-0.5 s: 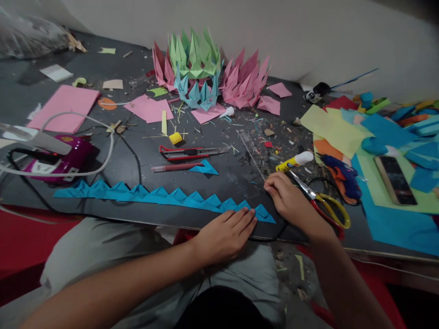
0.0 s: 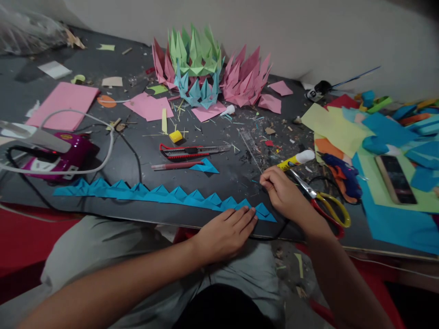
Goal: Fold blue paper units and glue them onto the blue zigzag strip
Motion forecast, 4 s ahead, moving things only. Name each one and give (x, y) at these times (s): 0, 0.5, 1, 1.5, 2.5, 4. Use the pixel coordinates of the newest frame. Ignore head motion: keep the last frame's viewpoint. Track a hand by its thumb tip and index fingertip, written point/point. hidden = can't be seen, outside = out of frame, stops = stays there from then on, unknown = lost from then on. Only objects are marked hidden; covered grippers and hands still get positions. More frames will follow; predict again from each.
small translucent strip of tape: hidden hidden hidden hidden (246, 182) (241, 131)
left hand: (247, 236)/(256, 219) (248, 236)/(257, 219) (248, 235)/(257, 219) (248, 236)/(257, 219) (247, 236)/(257, 220) (252, 244)/(261, 229)
right hand: (264, 181)/(263, 186) (268, 182)/(266, 187) (263, 190)/(257, 188) (259, 186)/(255, 189) (249, 171)/(247, 175) (265, 118)/(258, 117)

